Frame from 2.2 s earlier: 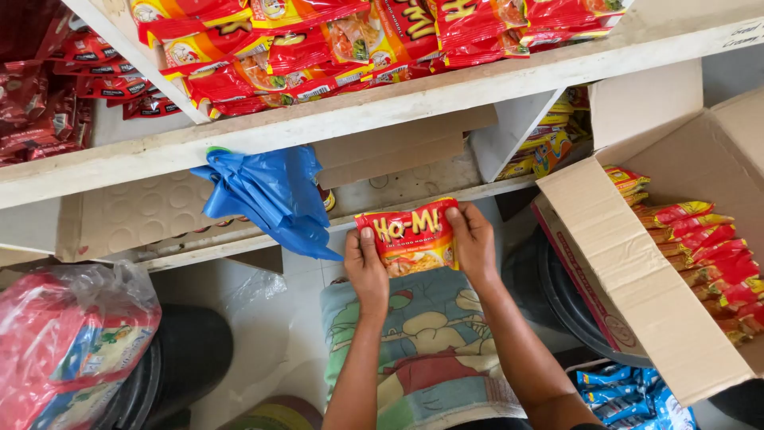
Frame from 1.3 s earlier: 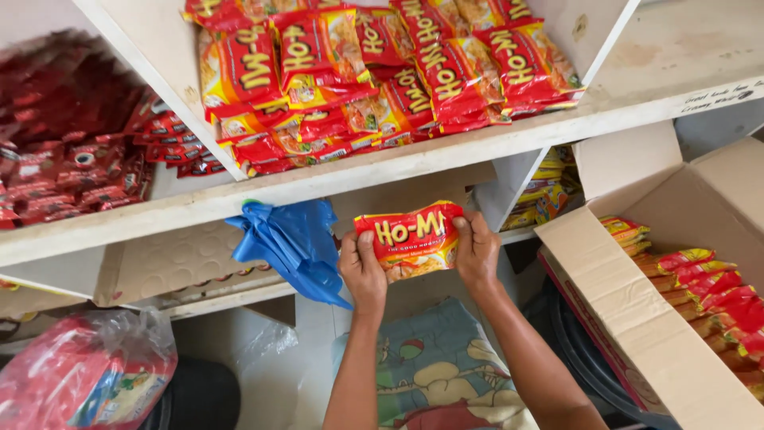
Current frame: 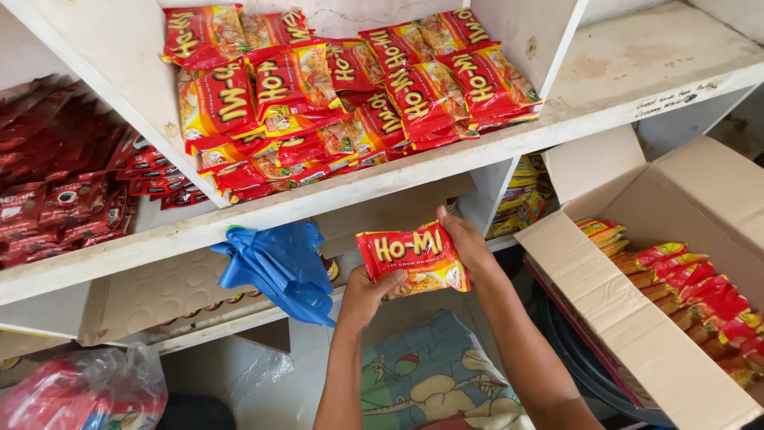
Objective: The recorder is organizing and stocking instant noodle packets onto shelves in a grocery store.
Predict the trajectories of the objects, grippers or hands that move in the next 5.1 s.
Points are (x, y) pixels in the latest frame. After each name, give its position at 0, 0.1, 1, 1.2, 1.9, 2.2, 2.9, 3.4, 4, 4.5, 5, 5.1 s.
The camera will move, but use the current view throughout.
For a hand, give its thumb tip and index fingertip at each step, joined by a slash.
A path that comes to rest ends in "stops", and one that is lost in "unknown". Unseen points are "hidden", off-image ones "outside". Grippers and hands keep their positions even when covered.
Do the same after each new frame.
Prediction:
red Ho-Mi noodle packet: (413, 259) (410, 258) (401, 236) (412, 243) (419, 244) (430, 241) (411, 262) (426, 280) (417, 231) (404, 127) (373, 86) (371, 102)
left hand: (402, 274)/(402, 274) (401, 271)/(399, 266) (399, 254)/(385, 240) (390, 254)/(390, 245) (389, 260)/(387, 253) (379, 266)/(372, 249) (409, 283)/(404, 270) (423, 297)/(415, 282) (405, 250)/(403, 239) (398, 146)/(394, 141) (375, 176)/(362, 154) (373, 174)/(361, 150)
right hand: (443, 209)/(429, 226) (445, 209)/(429, 223) (444, 246)/(433, 231) (440, 246)/(435, 237) (447, 245)/(441, 242) (457, 245)/(451, 237) (459, 254)/(457, 248) (439, 249)/(451, 227) (434, 275)/(462, 221) (425, 180)/(415, 143) (397, 122)/(404, 84) (393, 132)/(394, 92)

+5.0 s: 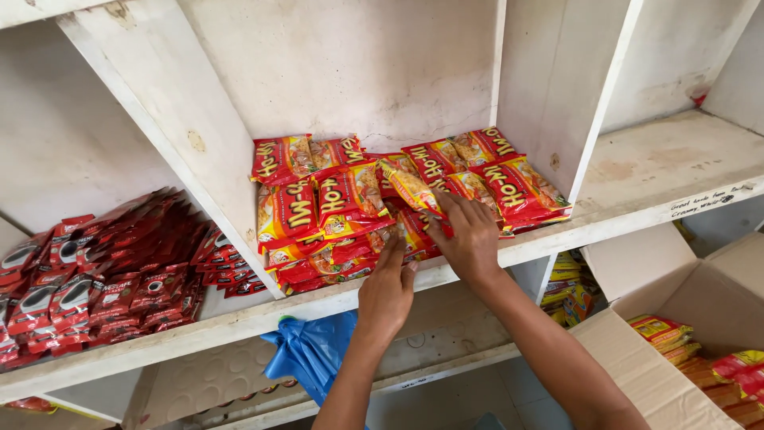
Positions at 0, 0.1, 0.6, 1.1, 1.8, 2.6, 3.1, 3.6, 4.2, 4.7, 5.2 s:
red Ho-Mi noodle packet: (413, 191) (411, 203) (414, 221) (416, 222) (416, 222) (412, 212) stops
left hand: (413, 263)/(402, 243) (411, 262)/(402, 239) (396, 255)/(382, 228) (390, 252)/(377, 228) (393, 256)/(385, 234) (424, 238)/(423, 218) (424, 228)/(422, 202) (443, 213)/(430, 195) (464, 206)/(448, 183) (475, 231)/(462, 188) (466, 233)/(458, 187)
right hand: (433, 218)/(439, 189) (430, 226)/(430, 195) (433, 248)/(422, 217) (442, 245)/(433, 215) (427, 239)/(409, 216) (468, 209)/(469, 185) (461, 218)/(453, 199) (486, 172)/(479, 161) (459, 193)/(452, 166) (491, 237)/(488, 184) (489, 227)/(497, 173)

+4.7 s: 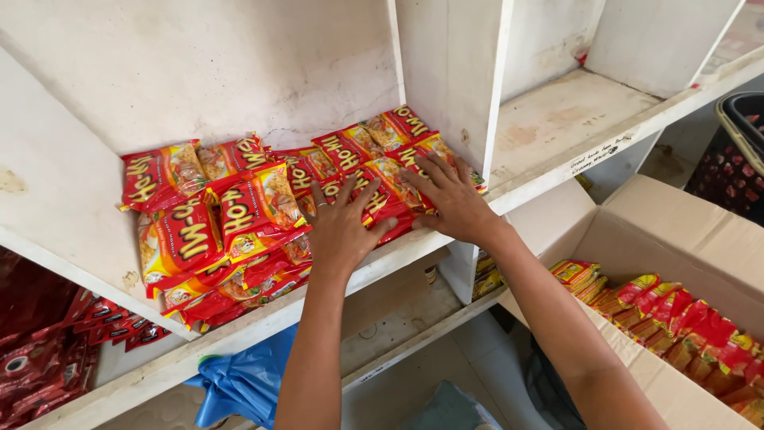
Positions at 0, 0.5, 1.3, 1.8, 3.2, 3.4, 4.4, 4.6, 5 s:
left hand: (398, 223)/(376, 179) (389, 227)/(372, 179) (387, 221)/(369, 189) (325, 198)/(292, 168) (203, 200)/(184, 178) (198, 200)/(184, 181) (262, 225)/(236, 202) (358, 255)/(348, 225) (380, 241)/(358, 202)
right hand: (415, 225)/(402, 171) (411, 217)/(409, 158) (411, 181)/(402, 158) (371, 197)/(363, 168) (239, 199)/(238, 170) (249, 186)/(247, 162) (380, 192)/(373, 161) (387, 204)/(386, 173) (382, 216)/(378, 180)

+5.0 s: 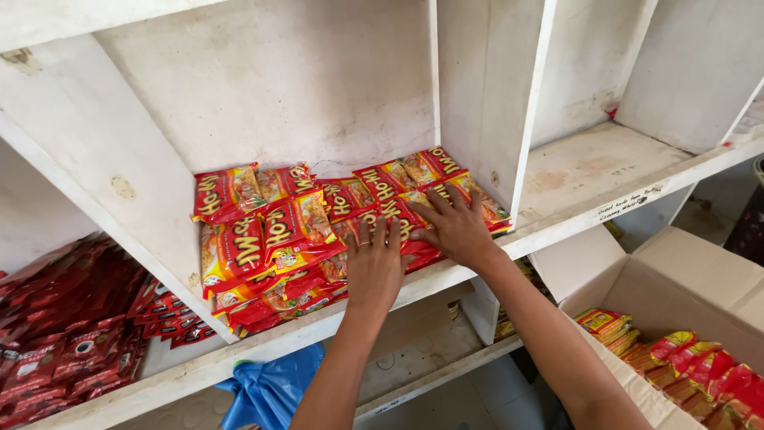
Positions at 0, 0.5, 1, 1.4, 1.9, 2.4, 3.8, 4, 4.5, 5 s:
left hand: (410, 256)/(393, 221) (406, 254)/(394, 221) (416, 256)/(402, 219) (401, 276)/(395, 246) (353, 305)/(345, 281) (351, 299)/(355, 278) (300, 206)/(280, 199) (262, 193)/(260, 181) (255, 200)/(248, 190) (252, 203)/(239, 188)
right hand: (414, 235)/(412, 203) (433, 218)/(425, 194) (429, 231)/(430, 195) (431, 229)/(435, 188) (361, 280)/(351, 242) (362, 278)/(349, 246) (359, 288)/(354, 253) (360, 288)/(352, 253) (356, 293)/(350, 259) (359, 296)/(351, 261)

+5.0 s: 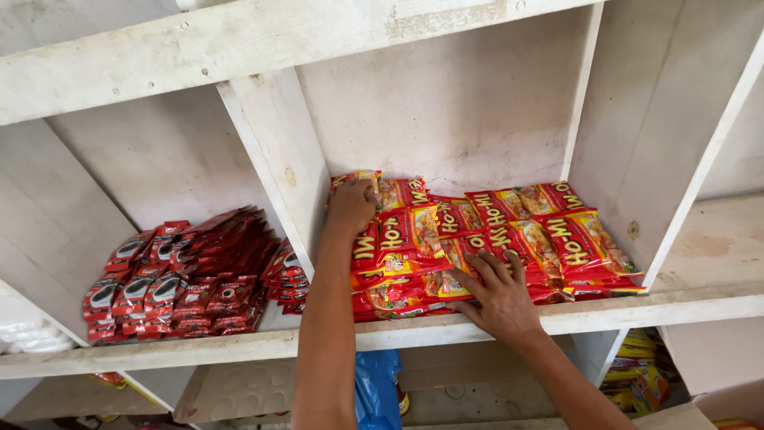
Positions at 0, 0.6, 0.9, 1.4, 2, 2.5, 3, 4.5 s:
left hand: (374, 195)/(366, 180) (379, 188)/(376, 173) (382, 195)/(385, 187) (426, 214)/(411, 194) (474, 322)/(484, 303) (474, 315)/(475, 306) (473, 315)/(469, 306) (473, 324)/(469, 313)
right hand: (454, 304)/(453, 268) (452, 305)/(453, 269) (453, 305)/(453, 270) (452, 304)/(453, 268) (471, 279)/(473, 266) (529, 329)/(530, 311) (546, 242)/(546, 227) (463, 244)/(471, 225)

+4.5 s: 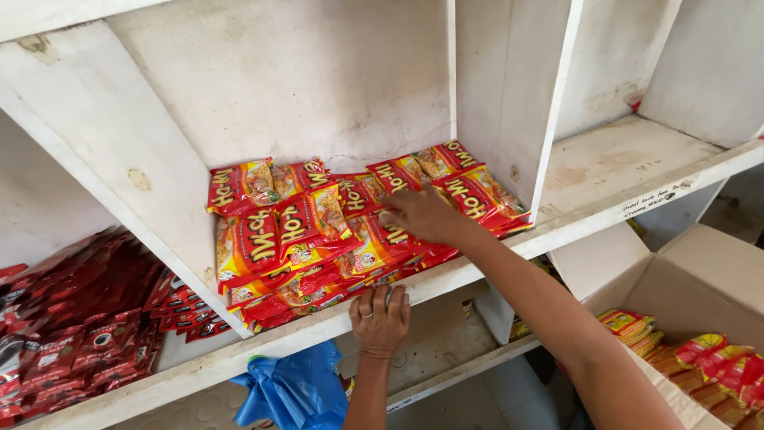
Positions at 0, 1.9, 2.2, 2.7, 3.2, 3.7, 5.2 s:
red Ho-Mi noodle packet: hidden (724, 330) (688, 346) (691, 349) (682, 336) (680, 337) (656, 358)
right hand: (380, 221)/(384, 201) (755, 326)/(751, 318) (705, 338)/(703, 330) (681, 366)/(677, 340) (698, 321)/(712, 321) (696, 325)/(709, 328) (695, 372)/(675, 345)

